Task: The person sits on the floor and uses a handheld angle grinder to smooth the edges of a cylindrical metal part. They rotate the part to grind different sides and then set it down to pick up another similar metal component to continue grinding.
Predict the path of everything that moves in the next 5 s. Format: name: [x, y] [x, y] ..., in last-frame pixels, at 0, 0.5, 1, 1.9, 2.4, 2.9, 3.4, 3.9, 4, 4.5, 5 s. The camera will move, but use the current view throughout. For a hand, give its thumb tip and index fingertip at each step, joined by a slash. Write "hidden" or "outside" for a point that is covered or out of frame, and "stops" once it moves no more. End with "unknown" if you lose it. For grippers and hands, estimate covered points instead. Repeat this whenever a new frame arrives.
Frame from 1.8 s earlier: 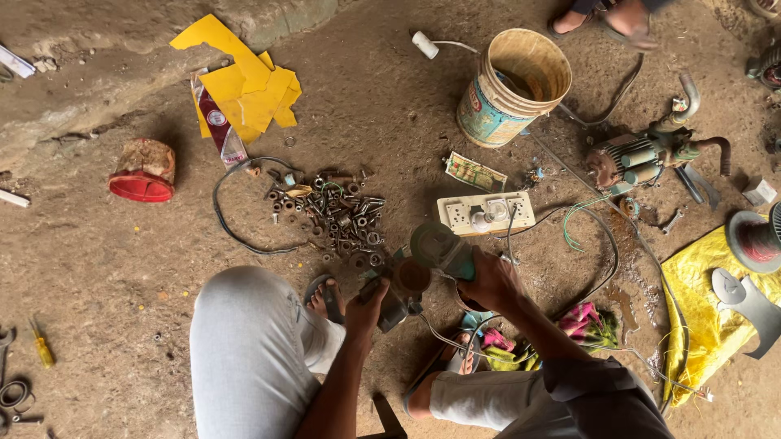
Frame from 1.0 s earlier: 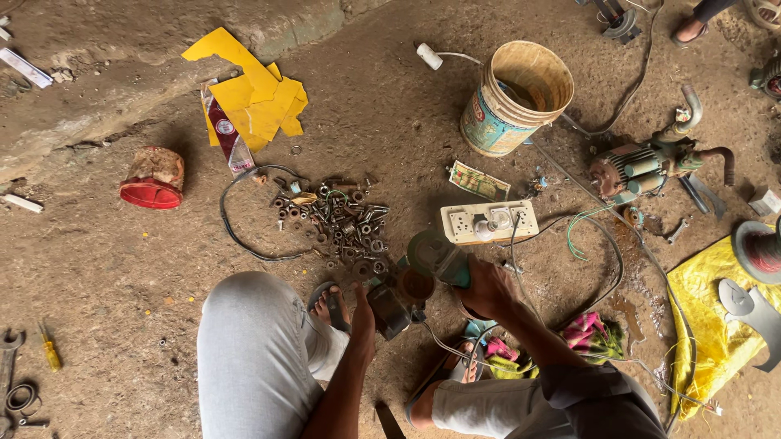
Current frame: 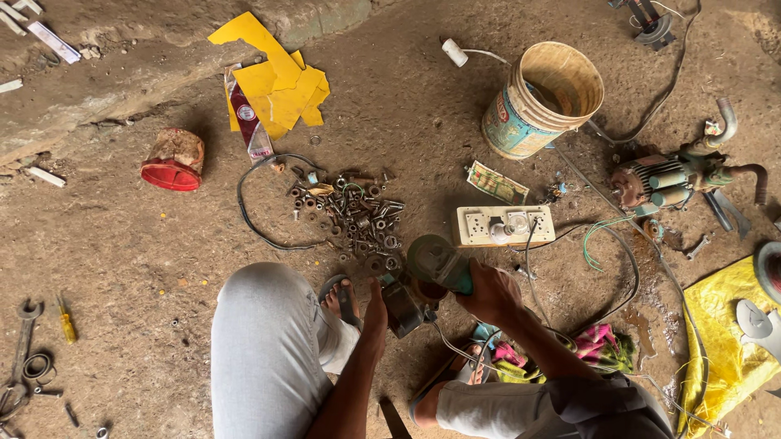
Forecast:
green angle grinder: [450, 270] [447, 272] [462, 263] [489, 272] [483, 273] [490, 269] [483, 275] [453, 279] [466, 273] [482, 279] [475, 281]
metal pump housing with round rusty opening: [409, 301] [409, 303] [411, 299] [410, 296] [410, 295] [410, 296] [410, 296] [376, 298] [387, 293] [406, 302] [406, 299]
left hand: [372, 280]/[373, 293] [373, 282]/[375, 290] [376, 281]/[379, 297] [376, 278]/[374, 296] [376, 279]/[376, 296] [376, 281]/[375, 297] [376, 280]/[374, 297] [385, 285]/[388, 302] [388, 285]/[391, 303] [371, 285]/[384, 298] [373, 284]/[387, 299]
right hand: [459, 294]/[469, 273] [455, 296]/[465, 275] [470, 292]/[481, 268] [486, 295]/[501, 274] [486, 299]/[499, 277] [489, 292]/[503, 270] [486, 298]/[498, 277] [469, 295]/[482, 275] [467, 297]/[482, 277] [483, 306]/[495, 286] [479, 306]/[494, 285]

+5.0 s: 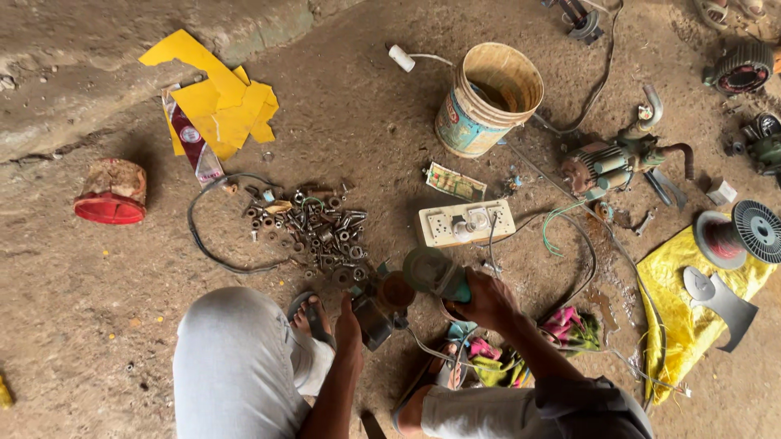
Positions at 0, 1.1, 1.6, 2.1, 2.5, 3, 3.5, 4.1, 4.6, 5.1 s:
green angle grinder: [447, 279] [445, 294] [443, 293] [440, 297] [443, 295] [445, 290] [442, 276] [452, 273] [427, 271] [427, 272]
right hand: [453, 304]/[465, 280] [454, 320]/[458, 281] [455, 319]/[461, 289] [454, 326]/[459, 291] [457, 322]/[462, 290] [455, 314]/[460, 278] [447, 300]/[461, 278] [455, 299]/[470, 277] [437, 296]/[447, 273] [437, 296]/[447, 272]

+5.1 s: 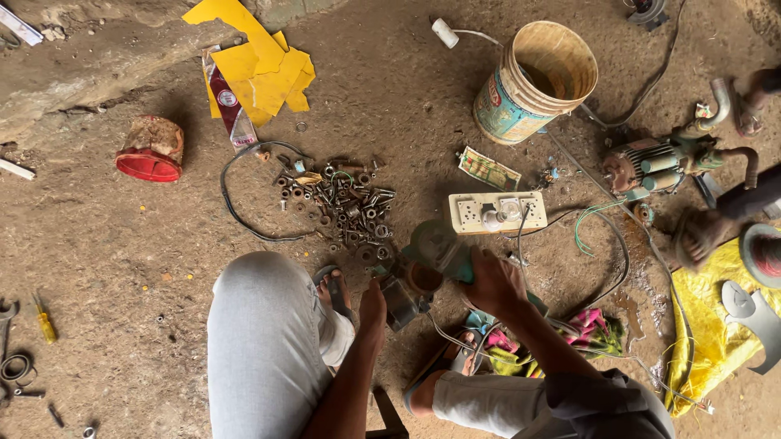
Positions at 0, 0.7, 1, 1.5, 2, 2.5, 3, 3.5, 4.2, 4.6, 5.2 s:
green angle grinder: [453, 257] [447, 270] [451, 263] [450, 264] [472, 253] [464, 258] [478, 262] [493, 266] [481, 270] [481, 273] [474, 283]
left hand: [373, 279]/[382, 292] [375, 276]/[387, 289] [375, 277]/[388, 292] [377, 277]/[388, 294] [376, 275]/[389, 298] [375, 278]/[383, 291] [377, 280]/[390, 296] [377, 279]/[392, 298] [380, 284]/[391, 302] [390, 282]/[397, 294] [394, 293]/[405, 294]
right hand: [461, 282]/[474, 259] [459, 293]/[465, 261] [460, 289]/[471, 258] [460, 289]/[469, 258] [478, 278]/[493, 251] [471, 286]/[485, 260] [484, 288]/[499, 265] [497, 293]/[514, 268] [489, 298]/[502, 272] [489, 301]/[502, 276] [467, 345]/[445, 289]

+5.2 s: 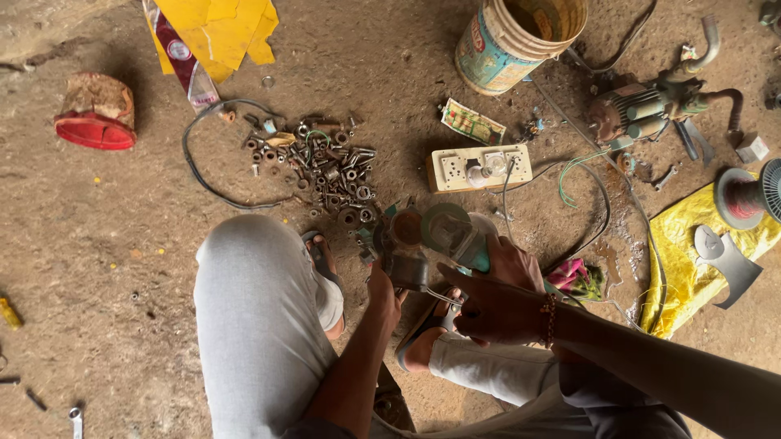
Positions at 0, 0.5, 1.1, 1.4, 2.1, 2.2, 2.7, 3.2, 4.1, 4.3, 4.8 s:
green angle grinder: [466, 244] [452, 250] [450, 243] [442, 239] [450, 244] [456, 246] [467, 242] [462, 244] [481, 242] [475, 241] [472, 242]
right hand: [461, 307]/[436, 252] [463, 278]/[471, 242] [462, 267]/[464, 226] [454, 260]/[459, 232] [462, 274]/[466, 234] [468, 274]/[474, 238] [478, 268]/[490, 238] [474, 271]/[484, 239] [493, 266]/[503, 244] [486, 270]/[497, 244] [484, 269]/[494, 241]

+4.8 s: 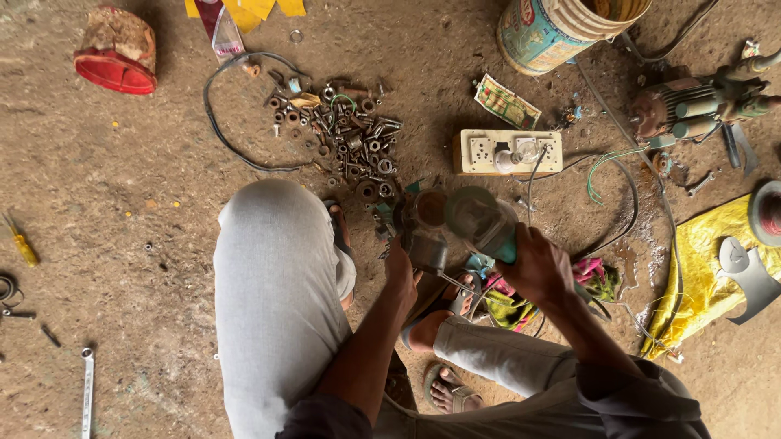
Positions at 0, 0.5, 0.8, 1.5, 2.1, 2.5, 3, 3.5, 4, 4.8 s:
green angle grinder: [492, 229] [467, 229] [469, 218] [481, 212] [461, 210] [499, 213] [493, 205] [458, 224] [467, 223] [478, 229]
right hand: [501, 258]/[515, 231] [477, 253]/[485, 223] [475, 242]/[491, 211] [481, 240]/[503, 216] [470, 236]/[483, 206] [502, 240]/[522, 219] [493, 235]/[516, 211] [470, 247]/[475, 216] [481, 251]/[487, 217] [490, 258]/[497, 223]

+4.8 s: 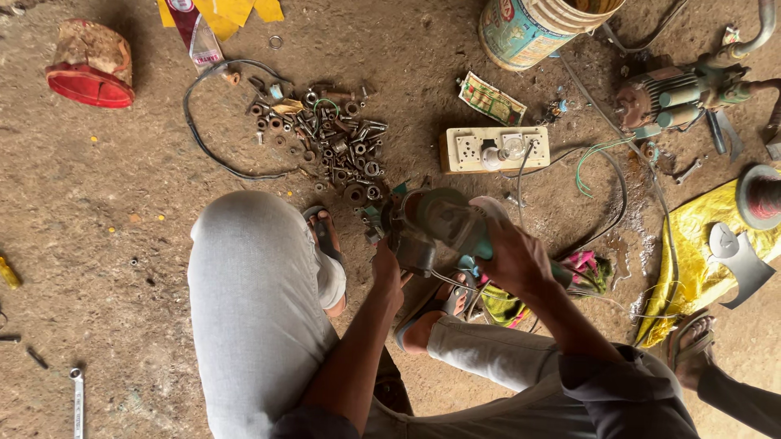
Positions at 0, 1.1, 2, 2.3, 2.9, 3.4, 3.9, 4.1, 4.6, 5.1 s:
green angle grinder: [465, 228] [456, 202] [475, 196] [469, 197] [475, 189] [475, 190] [444, 205] [464, 201] [490, 211] [446, 217]
right hand: [478, 256]/[484, 221] [465, 232]/[477, 202] [483, 224]/[497, 201] [479, 224]/[494, 199] [481, 217]/[495, 191] [479, 219]/[498, 194] [455, 233]/[467, 202] [468, 236]/[486, 205] [495, 241]/[513, 215] [456, 241]/[470, 218]

